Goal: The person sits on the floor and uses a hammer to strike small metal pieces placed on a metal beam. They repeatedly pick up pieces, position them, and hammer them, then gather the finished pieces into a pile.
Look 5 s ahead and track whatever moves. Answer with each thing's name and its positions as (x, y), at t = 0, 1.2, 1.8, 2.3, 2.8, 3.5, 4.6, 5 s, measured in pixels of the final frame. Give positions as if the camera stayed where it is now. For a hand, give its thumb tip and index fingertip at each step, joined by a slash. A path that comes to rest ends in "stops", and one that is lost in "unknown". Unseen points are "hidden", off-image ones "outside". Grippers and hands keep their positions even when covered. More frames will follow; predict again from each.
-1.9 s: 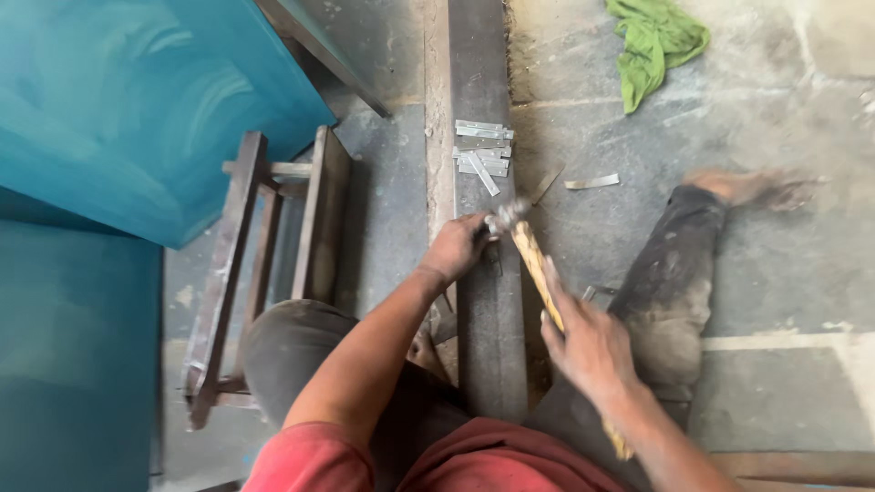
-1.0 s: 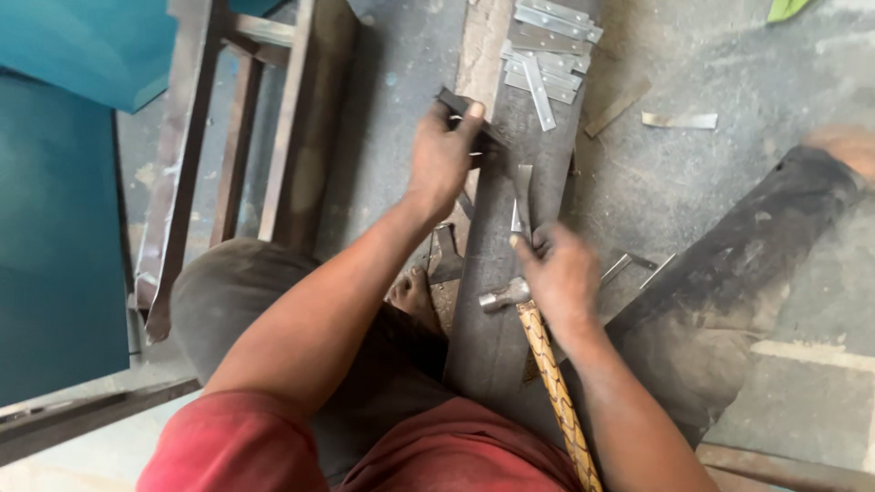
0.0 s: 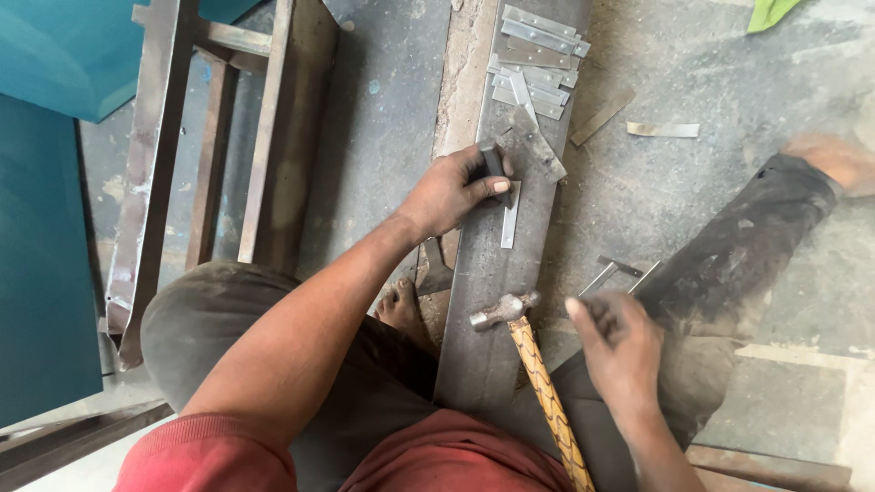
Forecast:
ball-peen hammer with yellow patterned handle: (539, 380) (534, 400) (584, 403) outside (575, 343) (645, 359) (516, 439) (578, 438)
dark steel punch: (495, 169) (493, 180) (487, 189) (504, 210) (499, 229) (513, 232) (432, 247) (444, 246)
left hand: (508, 188)/(507, 173) (504, 206)/(497, 189) (502, 209)/(497, 194) (511, 231)/(508, 216) (498, 234)/(523, 221) (500, 237)/(519, 220) (502, 251)/(491, 236) (503, 282)/(434, 248)
right hand: (573, 304)/(585, 303) (522, 438)/(541, 375) (562, 443)/(608, 386) outside (567, 370)/(604, 312) (598, 382)/(613, 343) (543, 457)/(512, 411) (563, 435)/(603, 382)

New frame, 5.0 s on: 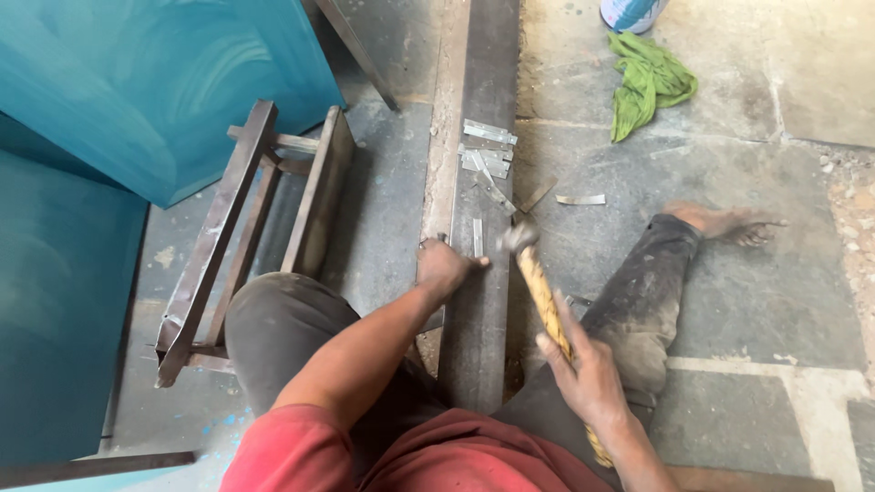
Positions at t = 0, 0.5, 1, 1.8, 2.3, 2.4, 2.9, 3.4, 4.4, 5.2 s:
ball-peen hammer with yellow patterned handle: (547, 309) (520, 281) (507, 344) (515, 355) stops
dark steel punch: (440, 241) (442, 236) (440, 170) (464, 182) (443, 204) (443, 208) (438, 154) (429, 164) (458, 180) (449, 167)
dark metal template strip with holes: (500, 200) (500, 200) (500, 200) (482, 231) (460, 241) (460, 244) (468, 183) (492, 169) (498, 177) (469, 172)
small silver metal strip: (477, 239) (478, 236) (453, 161) (461, 163) hidden hidden hidden hidden hidden hidden
small silver metal strip: hidden hidden hidden hidden (600, 295) (605, 292) (527, 362) (526, 423) (612, 254) (490, 278)
left hand: (485, 261)/(432, 247) (484, 258)/(451, 256) (456, 179)/(440, 174) (480, 194)/(459, 189) (458, 219)/(436, 211) (454, 223)/(434, 213) (460, 174)/(451, 176) (455, 178)/(446, 176) (488, 191)/(477, 180) (475, 178)/(469, 174)
right hand: (542, 339)/(561, 291) (510, 293)/(527, 256) (522, 371)/(508, 360) (582, 275)/(585, 286) (571, 286)/(568, 293) (573, 281)/(570, 289) (521, 365)/(523, 352) (529, 438)/(528, 425) (621, 265)/(618, 224) (495, 281)/(493, 273)

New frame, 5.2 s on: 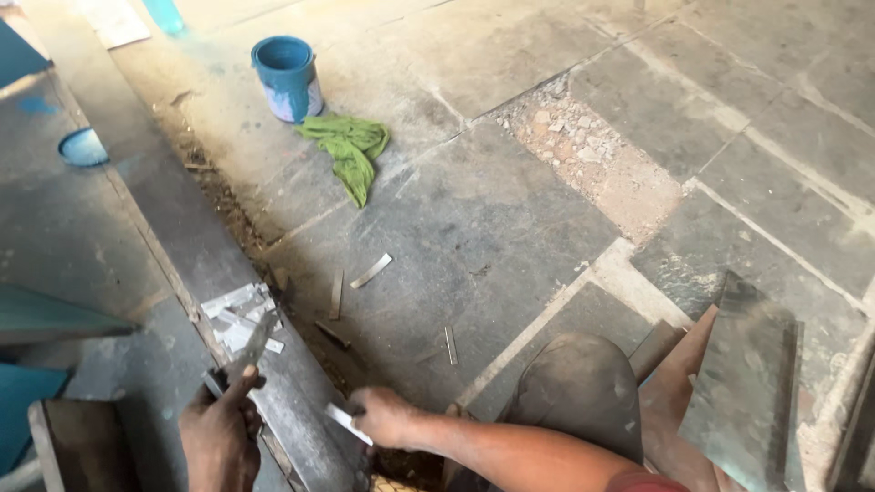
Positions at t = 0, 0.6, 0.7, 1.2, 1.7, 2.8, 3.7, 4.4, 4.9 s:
dark steel punch: (215, 385) (199, 400) (193, 405) (176, 389) (185, 392) (280, 383) stops
dark metal template strip with holes: (256, 346) (243, 366) (232, 379) (228, 377) (250, 374) (321, 389) stops
small silver metal strip: (349, 425) (319, 415) (312, 405) (304, 393) (321, 395) (331, 389) hidden hidden hidden
left hand: (249, 372)/(244, 370) (224, 386)/(231, 399) (226, 391)/(224, 399) (204, 371)/(203, 385) (221, 384)/(214, 382) (294, 382)/(281, 377) (296, 398)/(280, 383) stops
right hand: (355, 422)/(350, 414) (338, 421)/(337, 404) (332, 418)/(330, 400) (325, 395)/(322, 376) (345, 394)/(342, 374) (349, 416)/(345, 390) (348, 419)/(342, 395) (353, 423)/(351, 402) (353, 420)/(352, 401)

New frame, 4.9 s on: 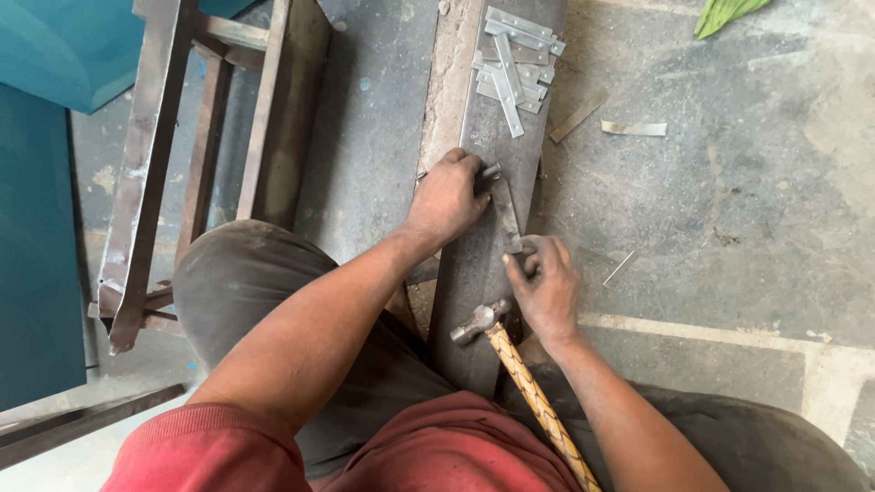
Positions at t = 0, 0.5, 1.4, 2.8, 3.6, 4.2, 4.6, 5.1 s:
dark steel punch: (485, 176) (486, 170) (486, 168) (480, 164) stops
dark metal template strip with holes: (506, 215) (502, 208) (502, 205) (498, 199) stops
right hand: (508, 261)/(521, 247) (501, 255)/(517, 225) (505, 252)/(513, 233) (501, 247)/(507, 230) stops

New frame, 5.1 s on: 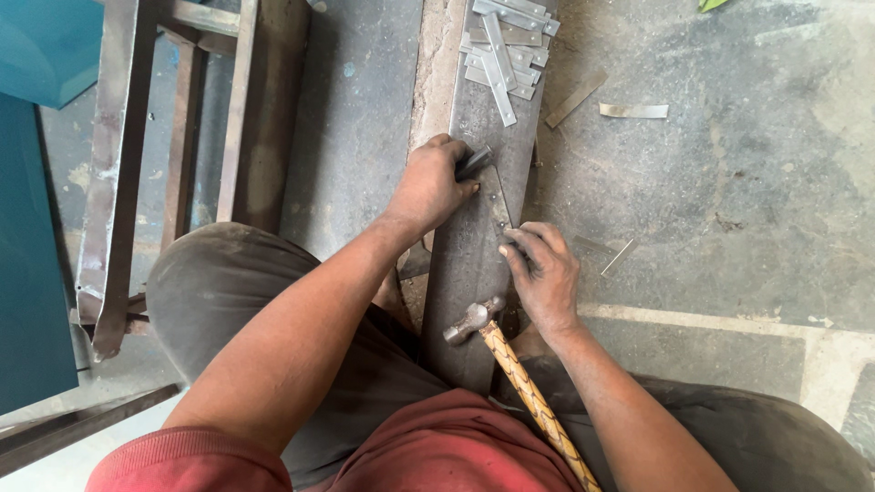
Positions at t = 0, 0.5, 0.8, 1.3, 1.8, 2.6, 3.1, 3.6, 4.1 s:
right hand: (498, 250)/(508, 234) (501, 250)/(509, 234) (501, 248)/(509, 232) (501, 248)/(509, 232) (500, 248)/(506, 232) (500, 250)/(506, 234) (500, 247)/(505, 232) (495, 243)/(504, 218) (497, 246)/(495, 206)

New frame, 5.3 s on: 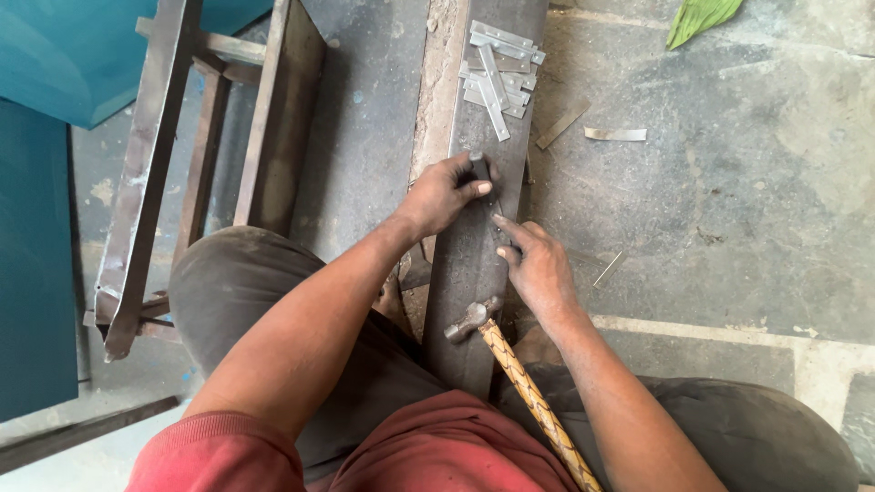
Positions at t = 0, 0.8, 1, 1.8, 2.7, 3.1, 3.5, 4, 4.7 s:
ball-peen hammer with yellow patterned handle: (520, 380) (520, 380) (520, 380) (520, 380) (540, 316) (528, 383) stops
dark steel punch: (480, 171) (484, 170) (486, 172) (493, 194) (490, 195) (441, 131) (439, 131) (454, 118) (480, 165)
dark metal template strip with holes: (492, 209) (495, 207) (495, 208) (496, 224) (496, 224) (496, 224) (501, 222) (514, 169) (517, 153)
left hand: (490, 187)/(491, 175) (491, 190)/(491, 180) (493, 192)/(494, 181) (486, 202)/(499, 181) (484, 205)/(495, 187) (454, 136)/(442, 128) (451, 136)/(435, 133) (467, 128)/(454, 118) (493, 178)/(489, 169)
right hand: (500, 254)/(496, 218) (500, 253)/(497, 215) (500, 254)/(498, 218) (507, 313)/(541, 267) (520, 359)/(550, 283) (505, 368)/(535, 356) (499, 250)/(523, 244) (528, 202)/(528, 202) (550, 204)/(554, 192)

